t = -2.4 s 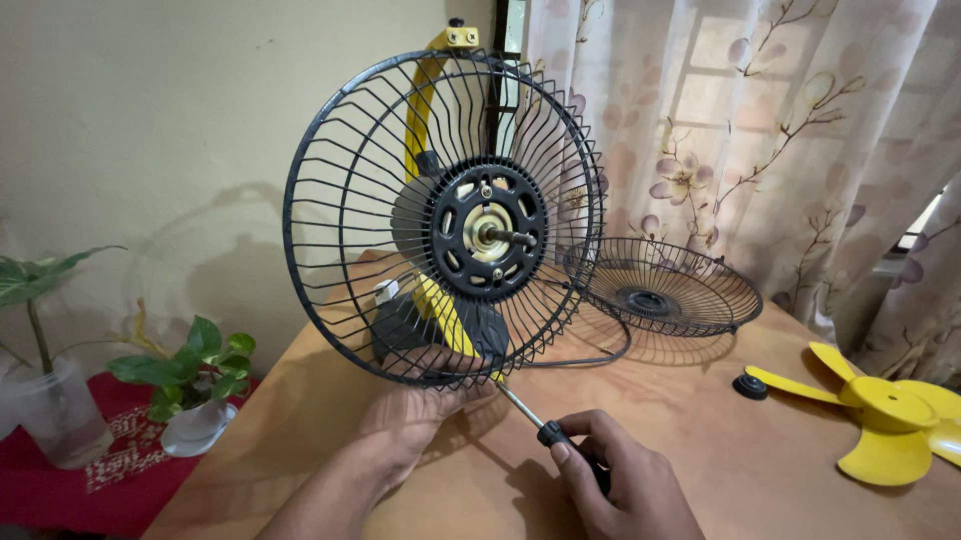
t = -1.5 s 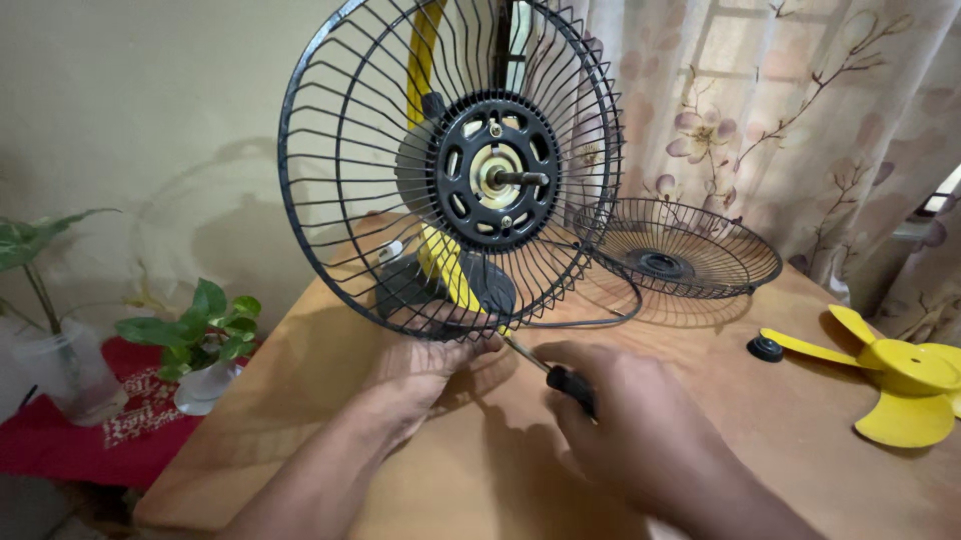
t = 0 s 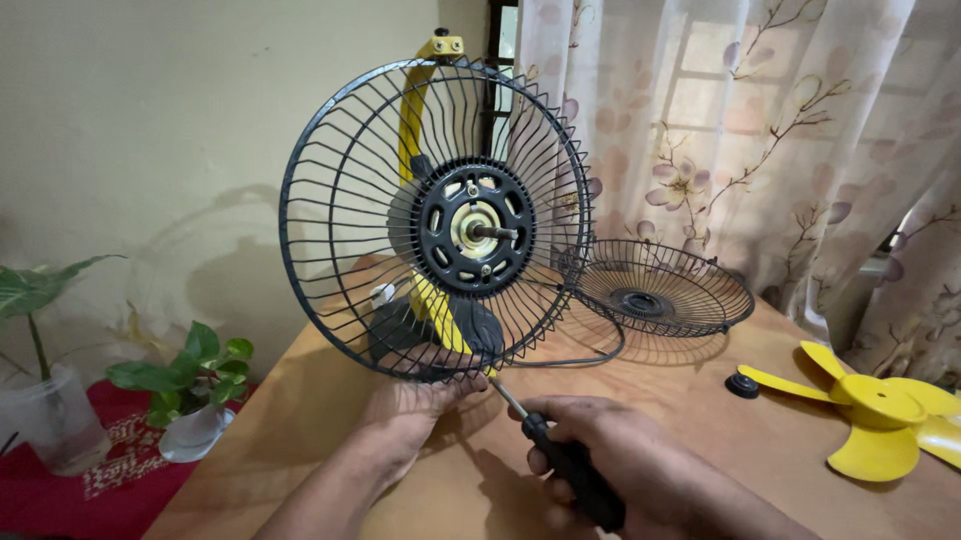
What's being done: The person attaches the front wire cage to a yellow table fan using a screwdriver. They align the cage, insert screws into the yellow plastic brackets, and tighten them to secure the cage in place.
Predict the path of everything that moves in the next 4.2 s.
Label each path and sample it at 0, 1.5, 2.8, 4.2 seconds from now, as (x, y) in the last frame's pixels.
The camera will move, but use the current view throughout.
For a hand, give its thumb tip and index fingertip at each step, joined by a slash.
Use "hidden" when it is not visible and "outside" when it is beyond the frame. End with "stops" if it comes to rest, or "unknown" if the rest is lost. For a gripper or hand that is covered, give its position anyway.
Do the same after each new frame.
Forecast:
black-handled screwdriver: (553, 451) (539, 437) (541, 419) (602, 431)
right hand: (549, 429)/(526, 421) (549, 440)/(526, 412) (543, 419)/(528, 389) (501, 374)/(506, 399)

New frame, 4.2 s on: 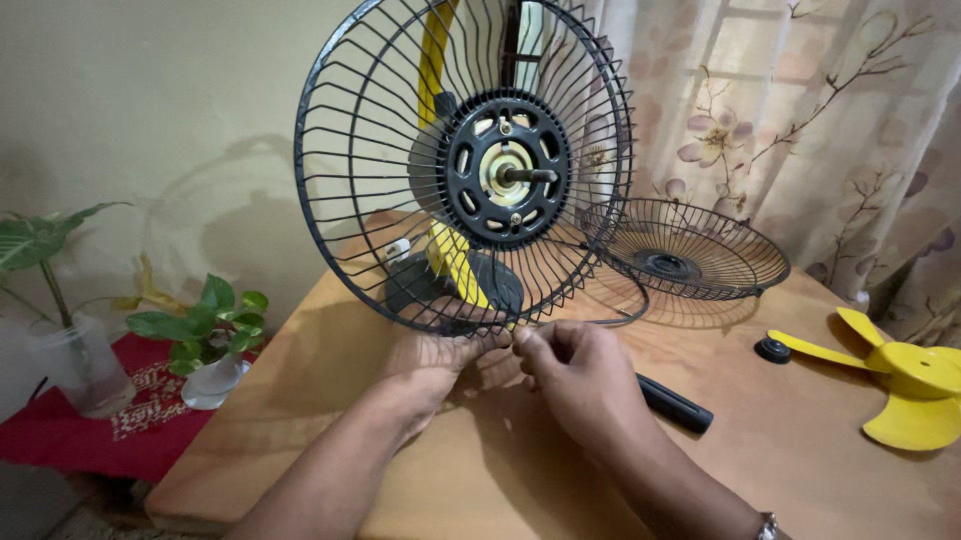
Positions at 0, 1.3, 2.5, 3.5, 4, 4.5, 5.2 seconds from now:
yellow table fan with black rear cage: (478, 179) (478, 183) (481, 184) (481, 184) (482, 186) (483, 189) (483, 200)
black-handled screwdriver: (652, 395) (652, 395) (652, 395) (652, 395) (652, 395) (652, 395) (717, 187)
small yellow plastic bracket: (518, 328) (516, 331) (517, 332) (517, 336) (531, 344) (658, 358) (672, 328)
right hand: (519, 333)/(524, 357) (517, 342)/(534, 340) (529, 335)/(525, 344) (511, 344)/(531, 338) (542, 348)/(547, 337) (662, 356)/(681, 350) (700, 239)/(710, 252)

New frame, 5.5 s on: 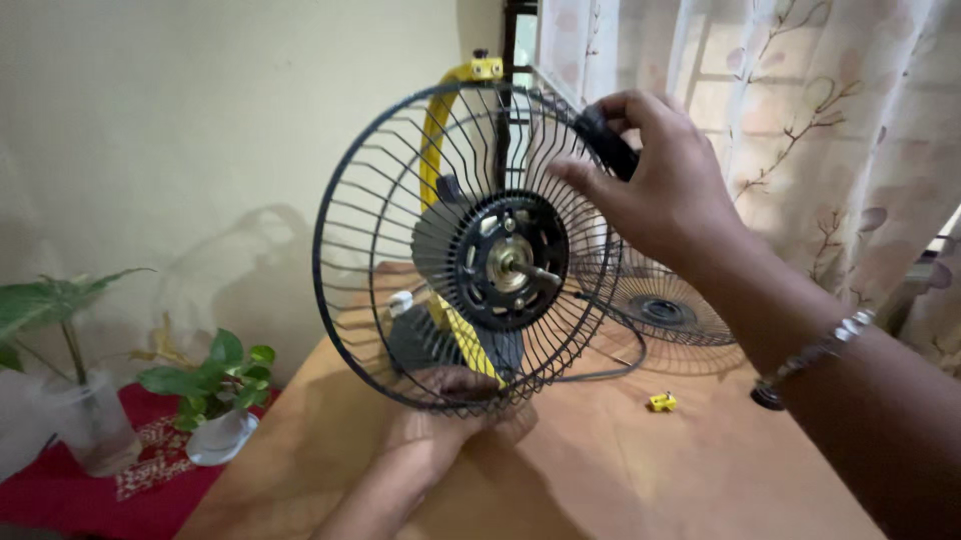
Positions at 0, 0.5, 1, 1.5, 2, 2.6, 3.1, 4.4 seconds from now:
black-handled screwdriver: (596, 133) (598, 104) (610, 33) (585, 28) outside hidden hidden outside
left hand: (506, 413)/(498, 393) (476, 166)/(345, 29) (532, 132)/(446, 45) (535, 143)/(460, 62) (549, 142)/(482, 83) (556, 147)/(488, 76) (558, 151)/(492, 73) (567, 147)/(491, 69)
right hand: (544, 173)/(597, 116) (561, 156)/(593, 129) (611, 108)/(590, 79) (591, 79)/(560, 73) (586, 72)/(557, 99) (596, 100)/(580, 80) (594, 86)/(564, 89) (609, 66)/(613, 62)

